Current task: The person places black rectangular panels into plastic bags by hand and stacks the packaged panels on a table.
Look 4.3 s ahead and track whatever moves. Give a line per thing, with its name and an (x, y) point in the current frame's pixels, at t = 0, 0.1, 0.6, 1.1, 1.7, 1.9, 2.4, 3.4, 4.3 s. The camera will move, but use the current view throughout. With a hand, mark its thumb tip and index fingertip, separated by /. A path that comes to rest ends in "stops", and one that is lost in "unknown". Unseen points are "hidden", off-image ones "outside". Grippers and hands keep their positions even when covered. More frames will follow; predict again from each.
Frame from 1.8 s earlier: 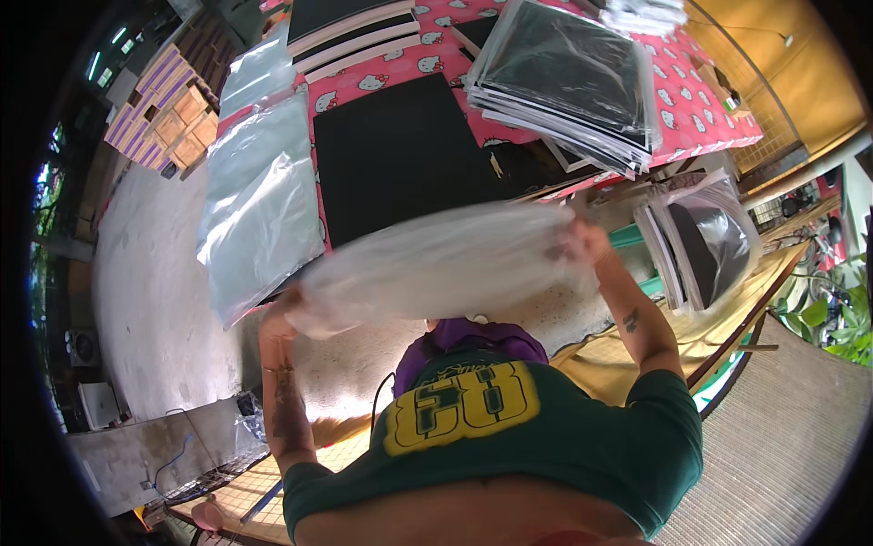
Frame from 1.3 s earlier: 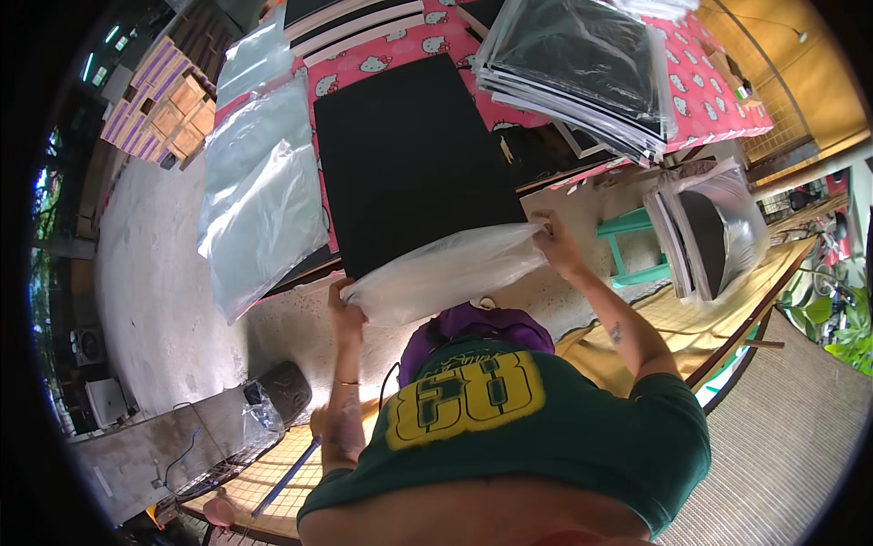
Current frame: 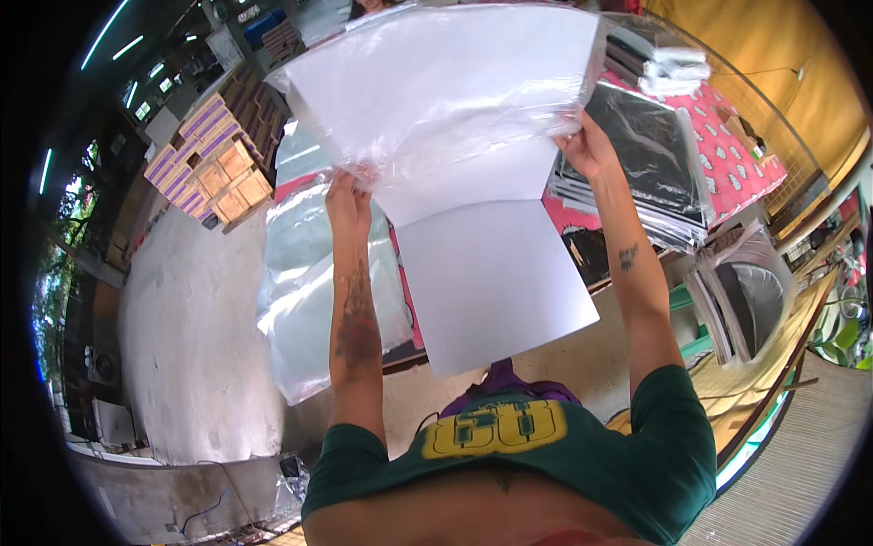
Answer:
clear plastic bag: (450, 96) (442, 95) (472, 123) (630, 112) (625, 150) stops
black and white rectangular panel: (453, 120) (447, 122) (478, 134) (630, 119) (624, 155) stops
clear plastic bag: hidden hidden hidden hidden hidden hidden (330, 307) (436, 308) (447, 279)
left hand: (352, 173)/(354, 161) (335, 177)/(336, 163) (408, 242)/(407, 240) (549, 150)/(547, 150) (555, 174)/(542, 166) (550, 175)/(532, 160) (342, 327)/(339, 326) (369, 315)/(361, 289) (301, 246)/(303, 236)
right hand: (578, 109)/(565, 106) (588, 107)/(576, 103) (574, 227)/(568, 227) (700, 188)/(698, 191) (682, 223)/(695, 213) (683, 224)/(697, 216) (560, 243)/(553, 235) (637, 255)/(627, 250) (656, 277)/(638, 276)

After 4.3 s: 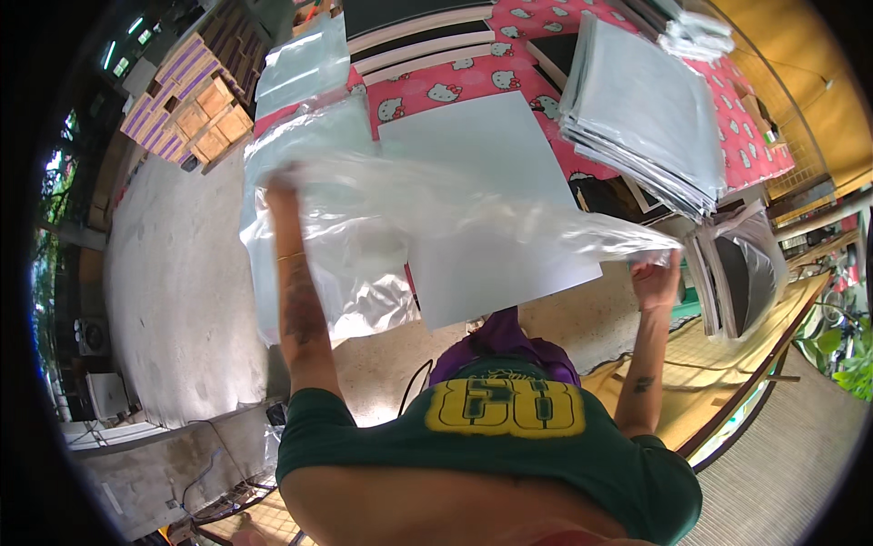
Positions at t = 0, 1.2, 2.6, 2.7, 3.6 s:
clear plastic bag: (464, 216) (563, 233) (590, 286) (597, 282) (579, 327)
left hand: (308, 166)/(311, 156) (511, 207)/(510, 212) (465, 333)/(468, 323) (465, 326)/(463, 321) (485, 321)/(498, 318)
right hand: (676, 256)/(659, 249) (613, 238)/(612, 220) (696, 243)/(690, 229) (698, 227)/(688, 215) (677, 275)/(660, 273)

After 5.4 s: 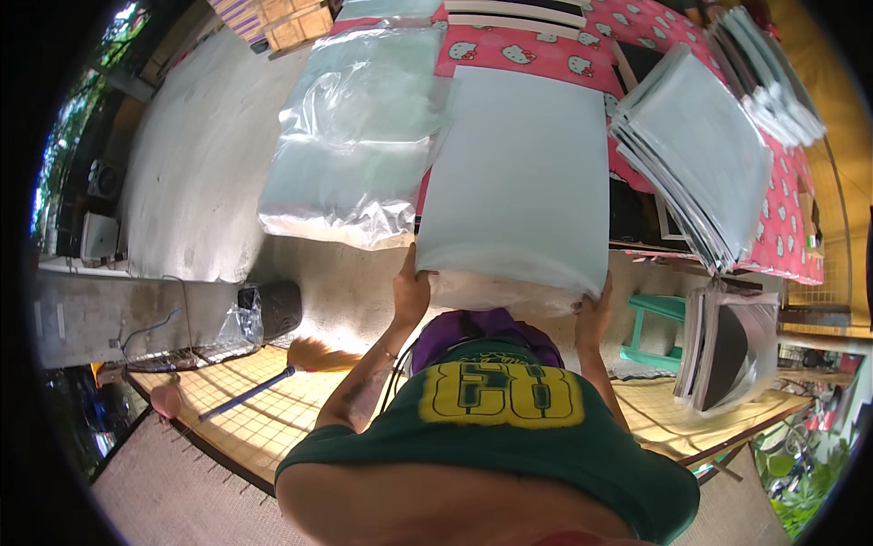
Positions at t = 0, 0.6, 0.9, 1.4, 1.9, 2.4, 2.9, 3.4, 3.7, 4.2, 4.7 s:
clear plastic bag: (507, 284) (557, 70) (547, 14) (632, 43) (730, 133) (699, 136) (713, 154) stops
black and white rectangular panel: (521, 171) (563, 43) (541, 40) (617, 67) (720, 141) (692, 146) (705, 160) stops
clear plastic bag: hidden hidden hidden hidden hidden (354, 120) (416, 118) (497, 115) (523, 165) (544, 227) (549, 259)
left hand: (419, 274)/(415, 248) (290, 54)/(313, 29) (403, 70)/(412, 66) (486, 83)/(476, 93) (627, 109)/(628, 109) (409, 120)/(402, 103) (422, 67)/(423, 68) (519, 134)/(506, 115) (506, 140)/(504, 143) (478, 175)/(464, 117) (437, 242)/(426, 202)
right hand: (591, 298)/(606, 276) (772, 161)/(761, 126) (664, 119)/(654, 110) (668, 180)/(668, 179) (736, 236)/(747, 225) (732, 245)/(749, 250) (433, 127)/(439, 114) (576, 137)/(554, 136) (598, 191)/(585, 180) (639, 272)/(617, 249) (653, 299)/(665, 297)

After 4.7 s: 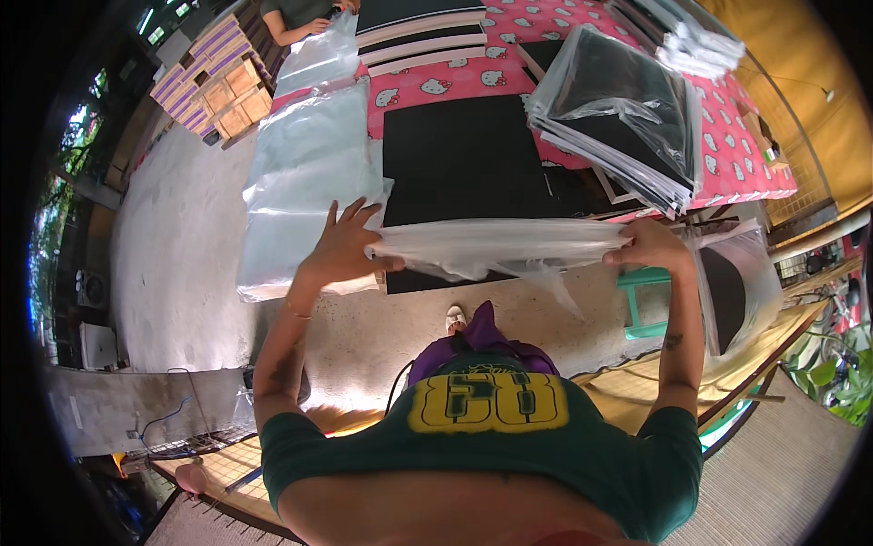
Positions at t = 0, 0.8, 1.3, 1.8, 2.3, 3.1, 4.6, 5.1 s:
clear plastic bag: (498, 248) (463, 279) (478, 305) (471, 283) (474, 48) (633, 76) (630, 106) (630, 106)
black and white rectangular panel: (464, 184) (464, 184) (464, 184) (473, 225) (472, 71) (629, 84) (627, 112) (627, 112)
clear plastic bag: hidden hidden hidden hidden hidden (317, 166) (324, 211) (364, 145)
left hand: (395, 261)/(378, 230) (384, 258)/(396, 263) (383, 301)/(378, 283) (344, 283)/(350, 272) (351, 111)/(357, 107) (525, 92)/(528, 96) (310, 175)/(308, 179) (360, 137)/(354, 135)
right hand: (612, 254)/(628, 251) (582, 294)/(572, 295) (566, 296)/(569, 273) (598, 267)/(594, 233) (607, 105)/(598, 97) (681, 155)/(680, 157) (338, 233)/(355, 220) (376, 137)/(362, 142)

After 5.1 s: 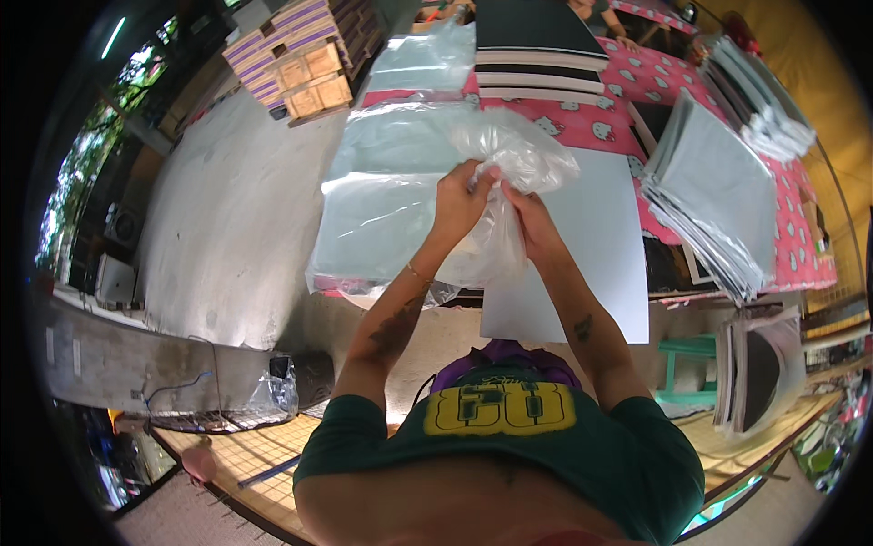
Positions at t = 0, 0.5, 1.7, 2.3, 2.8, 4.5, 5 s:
clear plastic bag: (502, 184) (505, 225) (579, 238) (623, 274) (623, 285) (633, 341) (578, 365)
left hand: (495, 174)/(484, 167) (258, 143)/(266, 138) (388, 185)/(384, 183) (567, 248)/(568, 248) (503, 239)/(504, 236) (518, 330)/(522, 316) (462, 316)/(474, 324)
right hand: (517, 180)/(495, 179) (696, 244)/(673, 234) (720, 271)/(711, 263) (599, 269)/(608, 239) (711, 299)/(709, 275) (715, 316)/(706, 317) (661, 367)/(649, 365)

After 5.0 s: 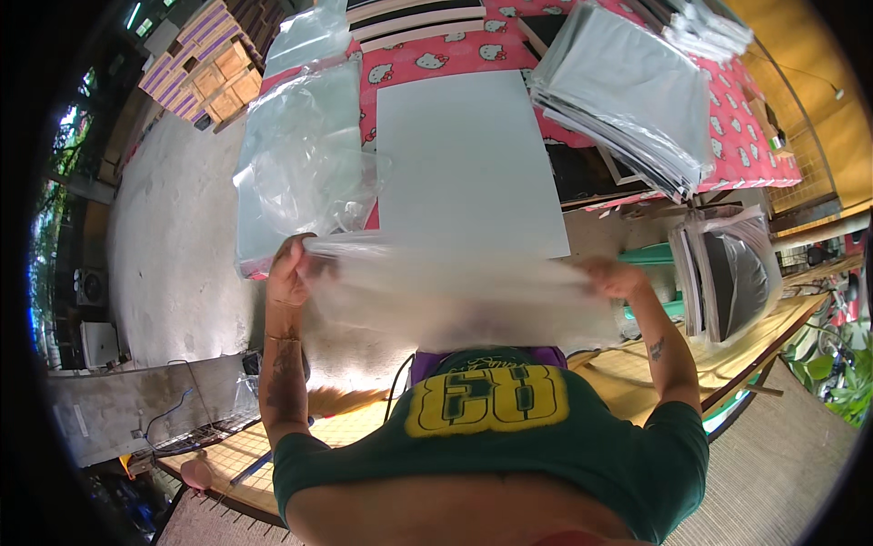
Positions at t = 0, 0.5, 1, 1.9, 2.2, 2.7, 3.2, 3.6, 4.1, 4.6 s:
clear plastic bag: (457, 289) (465, 285) (462, 272) (360, 14) (413, 38) (618, 12) (688, 35) (659, 73) (640, 60) (608, 65)
black and white rectangular panel: (467, 164) (467, 164) (454, 187) (382, 40) (422, 57) (600, 33) (672, 52) (649, 84) (633, 71) (605, 75)
clear plastic bag: (311, 164) (311, 164) (311, 164) (311, 164) (311, 164) (311, 164) (311, 164) (311, 164) (311, 164) (303, 195)
left hand: (328, 262)/(348, 268) (362, 281)/(364, 269) (373, 279)/(367, 272) (269, 113)/(273, 107) (333, 130)/(334, 134) (470, 49)/(465, 55) (584, 41)/(579, 32) (556, 69)/(550, 65) (520, 80)/(522, 72) (278, 182)/(266, 184)
right hand: (588, 279)/(576, 279) (576, 273)/(567, 252) (584, 263)/(578, 234) (524, 47)/(513, 40) (524, 114)/(512, 111) (679, 156)/(675, 144) (725, 154)/(730, 159) (702, 159)/(707, 156) (665, 157)/(685, 150) (561, 118)/(574, 101)

